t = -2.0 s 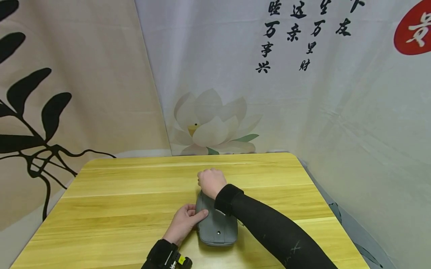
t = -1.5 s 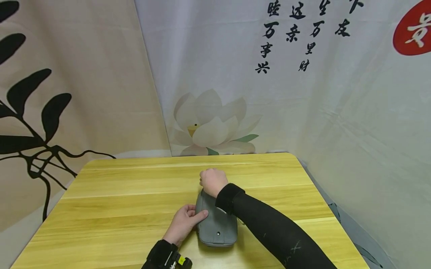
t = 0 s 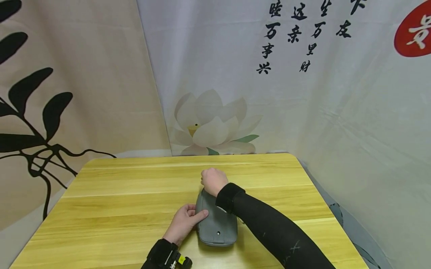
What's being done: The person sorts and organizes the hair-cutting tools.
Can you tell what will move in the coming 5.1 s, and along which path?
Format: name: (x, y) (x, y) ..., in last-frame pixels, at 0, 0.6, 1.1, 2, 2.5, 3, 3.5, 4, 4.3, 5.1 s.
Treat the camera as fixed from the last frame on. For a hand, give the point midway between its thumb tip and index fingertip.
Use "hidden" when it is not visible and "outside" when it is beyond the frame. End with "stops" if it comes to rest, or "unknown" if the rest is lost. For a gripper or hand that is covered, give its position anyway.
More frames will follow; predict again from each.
right hand: (200, 181) (200, 182) (200, 182) (197, 186) (199, 186) (202, 184) (219, 181) (227, 188) (225, 188) (224, 191)

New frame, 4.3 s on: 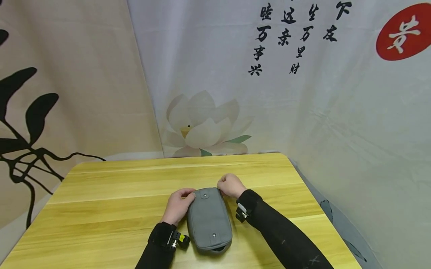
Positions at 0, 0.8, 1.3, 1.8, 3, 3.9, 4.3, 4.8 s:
gray zippered case: (209, 220) (209, 221) (208, 221) (208, 220) (208, 221) (213, 219) (212, 222) (207, 231)
left hand: (192, 192) (194, 192) (194, 193) (194, 194) (194, 194) (190, 198) (190, 199) (190, 204)
right hand: (219, 188) (218, 191) (221, 196) (222, 202) (226, 214) (229, 207) (225, 208) (220, 213)

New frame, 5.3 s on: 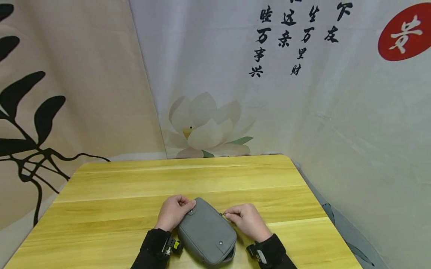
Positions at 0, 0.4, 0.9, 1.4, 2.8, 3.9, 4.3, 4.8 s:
gray zippered case: (207, 232) (201, 228) (197, 220) (197, 219) (199, 219) (198, 217) stops
left hand: (190, 204) (183, 202) (176, 199) (176, 197) (200, 219) (199, 216) stops

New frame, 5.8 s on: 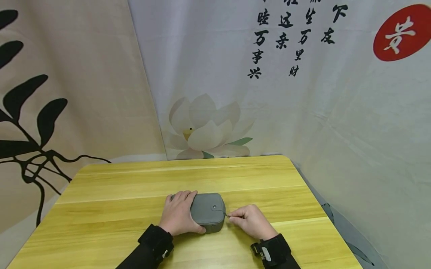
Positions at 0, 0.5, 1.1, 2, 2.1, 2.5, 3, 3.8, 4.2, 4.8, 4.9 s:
left hand: (199, 210) (199, 210) (197, 210) (186, 210) stops

